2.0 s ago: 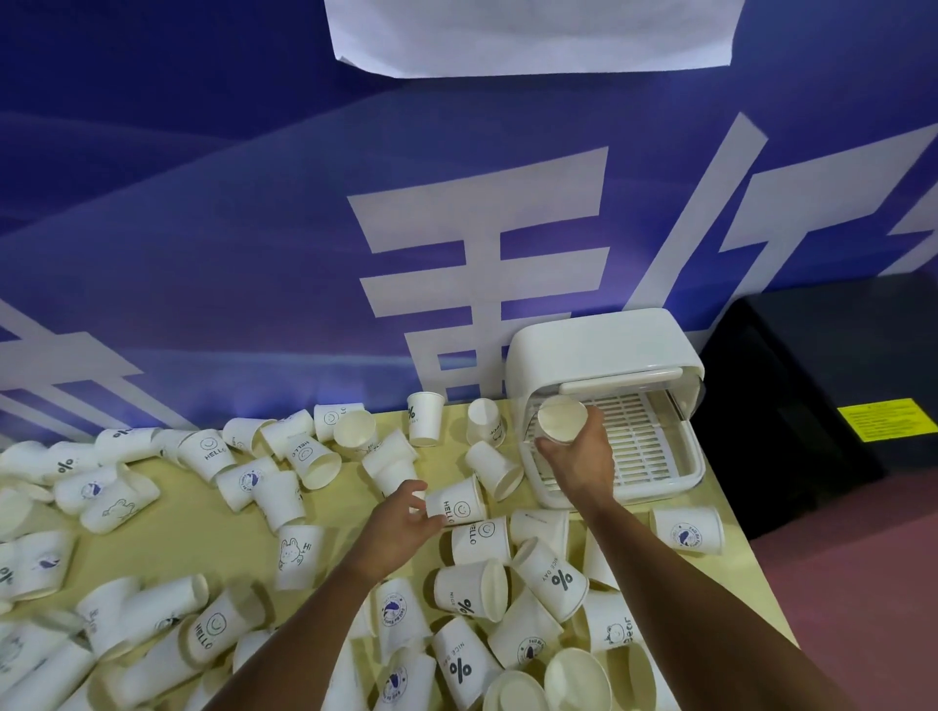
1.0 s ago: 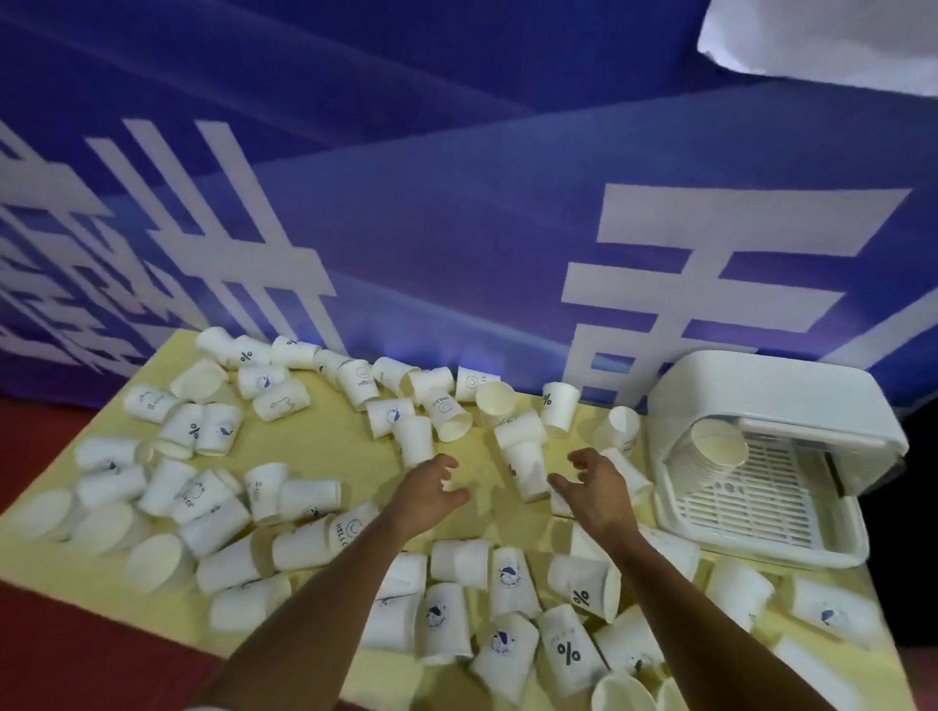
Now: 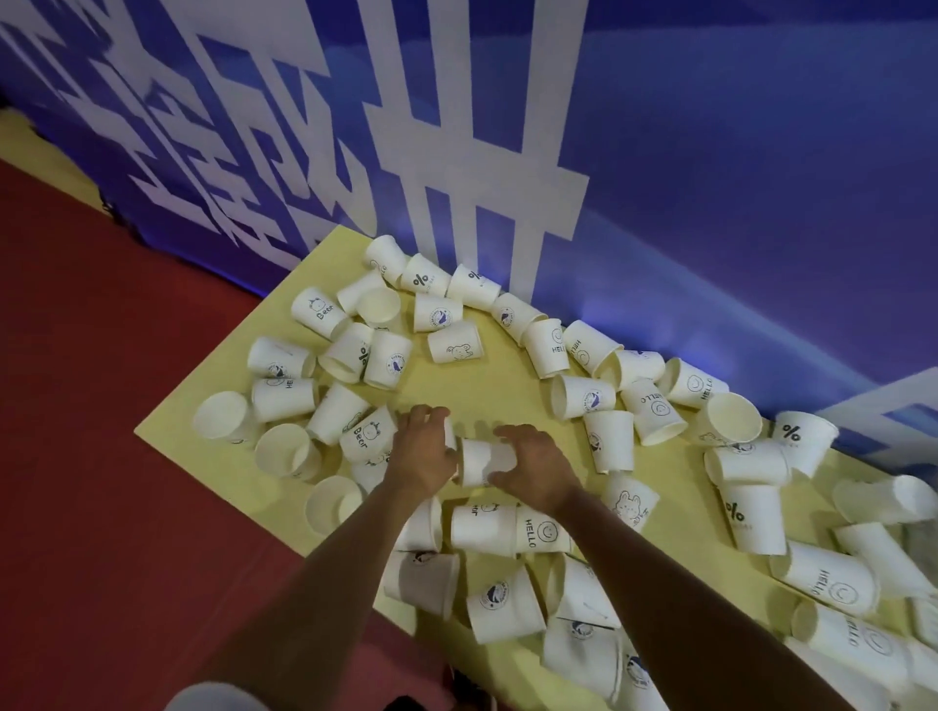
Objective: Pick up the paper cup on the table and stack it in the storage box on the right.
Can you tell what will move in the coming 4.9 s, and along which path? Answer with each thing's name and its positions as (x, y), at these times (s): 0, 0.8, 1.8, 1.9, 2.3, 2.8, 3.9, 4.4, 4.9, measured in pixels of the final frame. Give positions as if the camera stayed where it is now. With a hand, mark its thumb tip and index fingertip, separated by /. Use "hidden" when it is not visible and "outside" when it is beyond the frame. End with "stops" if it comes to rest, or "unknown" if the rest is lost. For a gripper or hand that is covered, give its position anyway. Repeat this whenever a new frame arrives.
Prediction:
white printed paper cup: (487, 462) (583, 431) outside outside outside outside hidden hidden hidden
white printed paper cup: (440, 437) (499, 449) (914, 618) (919, 626) (892, 619) (883, 598) outside outside outside
left hand: (448, 449)/(444, 408) (523, 447)/(473, 405) outside/(903, 549) outside/(909, 555) (937, 657)/(884, 558) (927, 642)/(876, 544) (871, 644)/(852, 584) (845, 635)/(836, 585) (848, 636)/(830, 582)
right hand: (488, 479)/(498, 432) (568, 451)/(601, 429) outside outside outside outside outside outside outside

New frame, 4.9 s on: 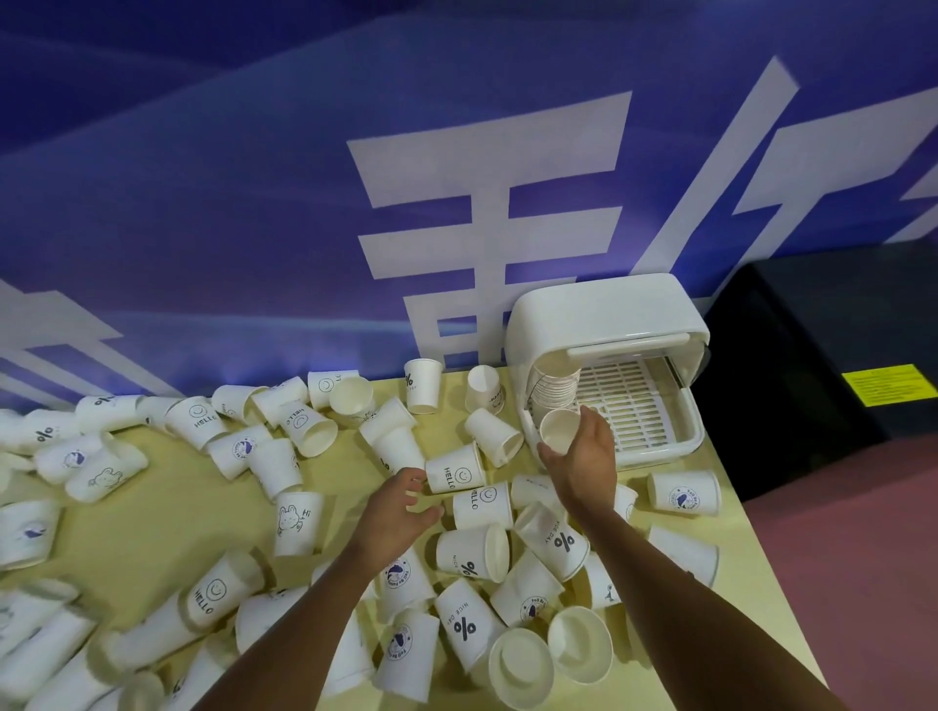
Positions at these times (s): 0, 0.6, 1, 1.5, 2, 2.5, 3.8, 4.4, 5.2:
paper cup with animal drawing: (106, 472) (106, 472) (106, 472) (106, 472) (106, 472) (112, 488) (437, 426) (571, 413) (560, 425)
paper cup with bear print: hidden (13, 618) (13, 618) (13, 618) (30, 596) (36, 573) (349, 456) (449, 468) (458, 455)
left hand: (442, 510)/(427, 479) (296, 533)/(277, 505) (166, 590)/(145, 567) (12, 614)/outside (39, 609)/(26, 573) (49, 584)/(28, 556) (365, 476)/(342, 443) (456, 477)/(429, 435) (467, 460)/(442, 428)
right hand: (538, 446)/(580, 412) (369, 478)/(390, 432) (218, 537)/(239, 487) (86, 563)/(109, 511) (79, 515)/(83, 473) (112, 494)/(93, 473) (430, 441)/(471, 445) (555, 447)/(585, 403) (517, 426)/(544, 399)

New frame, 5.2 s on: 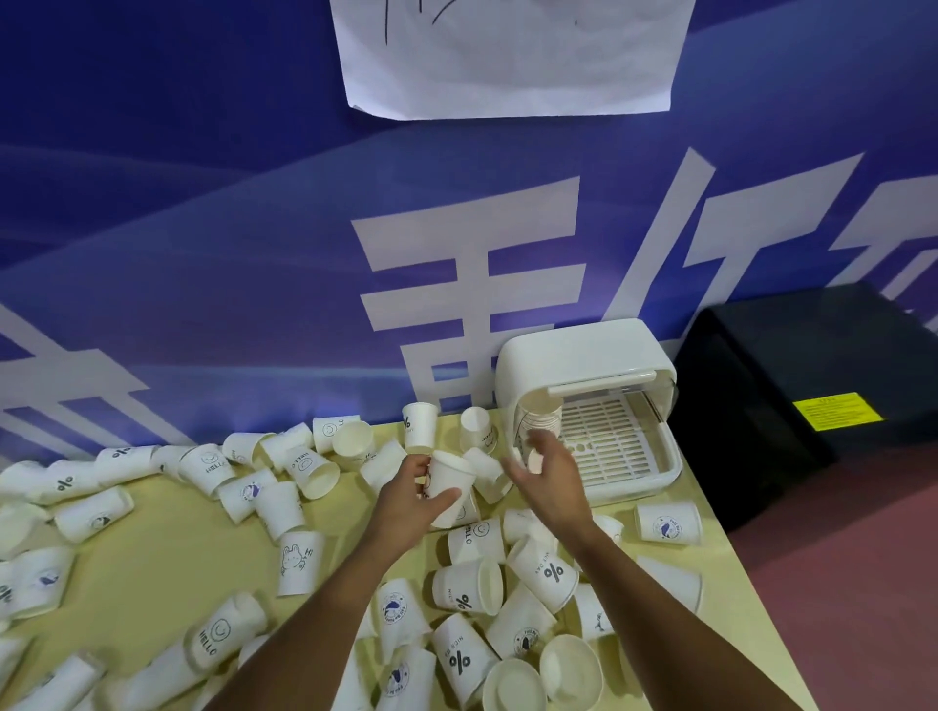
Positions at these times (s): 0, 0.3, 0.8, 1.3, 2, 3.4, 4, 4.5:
paper cup with bear print: (448, 485) (449, 472) (555, 445) (544, 459) stops
paper cup with blue whale logo: (42, 579) (42, 579) (42, 579) (42, 579) (42, 579) (43, 578) (85, 558) (221, 476)
white paper cup: outside outside outside outside outside (14, 647) (37, 627) (150, 548)
left hand: (457, 491)/(434, 463) (456, 488)/(436, 454) (427, 531)/(409, 501) (403, 531)/(389, 507) (224, 582)/(205, 565) (3, 658)/outside (33, 639)/(4, 602) (156, 549)/(125, 527)
right hand: (502, 458)/(527, 433) (438, 465)/(461, 447) (528, 460)/(567, 427) (520, 473)/(558, 438) (299, 533)/(320, 487) (15, 596)/(67, 553) (43, 577)/(101, 522) (199, 500)/(226, 460)

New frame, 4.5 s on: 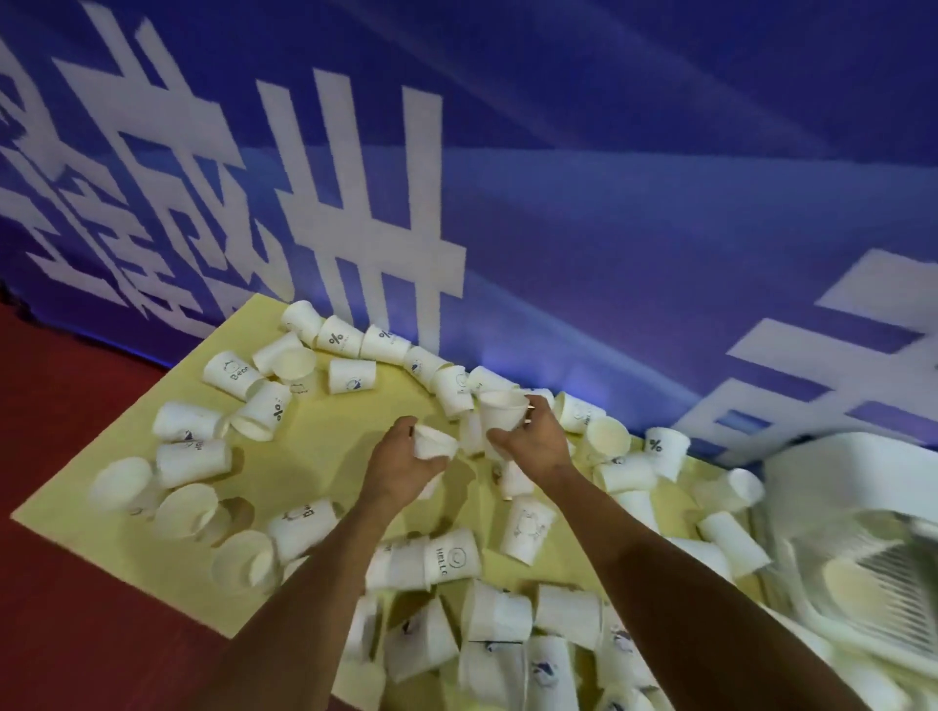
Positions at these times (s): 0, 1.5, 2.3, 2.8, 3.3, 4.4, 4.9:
paper cup with blue whale logo: (503, 416) (901, 587) hidden hidden hidden hidden hidden
white paper cup: (432, 453) (759, 551) (896, 571) (871, 588) (862, 592) stops
left hand: (449, 461)/(417, 422) (803, 571)/(761, 506) (791, 594)/(759, 536) (773, 590)/(741, 536) (678, 536)/(656, 501) (224, 507)/(205, 488) (230, 519)/(176, 494)
right hand: (491, 434)/(517, 405) (866, 568)/(897, 552) (886, 577)/outside (879, 592)/(932, 580) (735, 536)/(756, 507) (286, 482)/(308, 438) (213, 475)/(222, 437)

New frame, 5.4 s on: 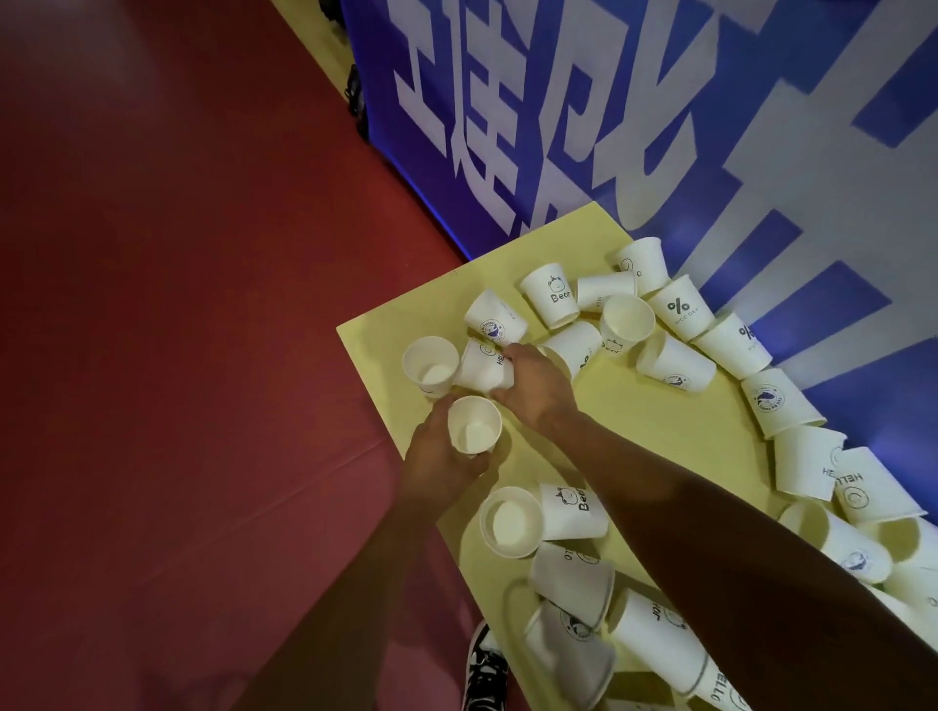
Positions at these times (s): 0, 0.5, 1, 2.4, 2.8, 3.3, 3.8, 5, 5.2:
white paper cup: (473, 427) (537, 427) (934, 636) outside outside outside outside outside outside
paper cup with HELLO print: (487, 368) (591, 397) outside outside outside hidden hidden hidden hidden
left hand: (491, 456)/(471, 406) (555, 462)/(533, 407) outside/(937, 595) outside outside outside outside outside (794, 686)/(762, 603)
right hand: (490, 393)/(504, 357) (586, 430)/(613, 400) outside outside outside outside outside outside outside

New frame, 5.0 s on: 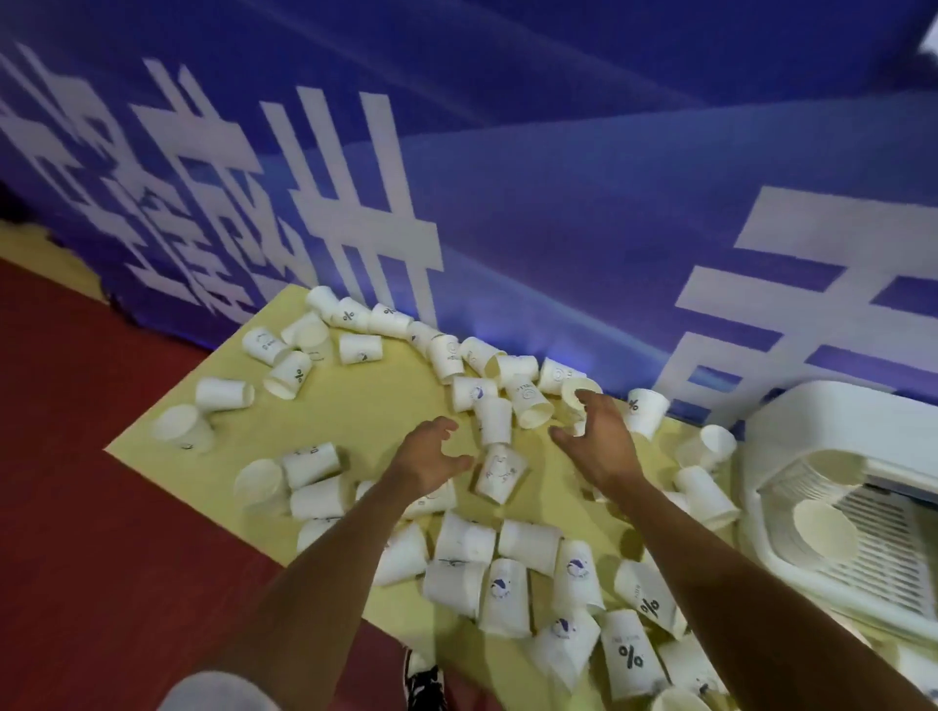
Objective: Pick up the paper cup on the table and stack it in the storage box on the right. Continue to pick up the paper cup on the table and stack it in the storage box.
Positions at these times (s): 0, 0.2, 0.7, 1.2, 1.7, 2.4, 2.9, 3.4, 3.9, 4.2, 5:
paper cup with percent sign: (289, 374) (289, 374) (289, 374) (289, 374) (294, 369) (284, 363) (446, 365) (726, 457) (771, 482) (758, 473) (849, 492)
white printed paper cup: (311, 337) (311, 337) (311, 337) (311, 337) (311, 333) (316, 323) (538, 358) (855, 495) (868, 507) (837, 524) hidden
left hand: (473, 460)/(456, 430) (397, 448)/(380, 423) (283, 425)/(267, 410) (294, 385)/(270, 366) (297, 384)/(276, 358) (298, 371)/(270, 344) (457, 384)/(449, 336) (745, 492)/(738, 426) (792, 519)/(788, 452) (781, 508)/(773, 446) (810, 480)/(783, 439)
right hand: (550, 431)/(577, 397) (469, 420)/(491, 384) (339, 392)/(361, 359) (329, 368)/(346, 337) (303, 350)/(324, 316) (305, 337)/(328, 303) (519, 368)/(557, 339) (820, 500)/(878, 481) (845, 524)/(904, 501) (812, 531)/(867, 515) (824, 514)/(878, 499)

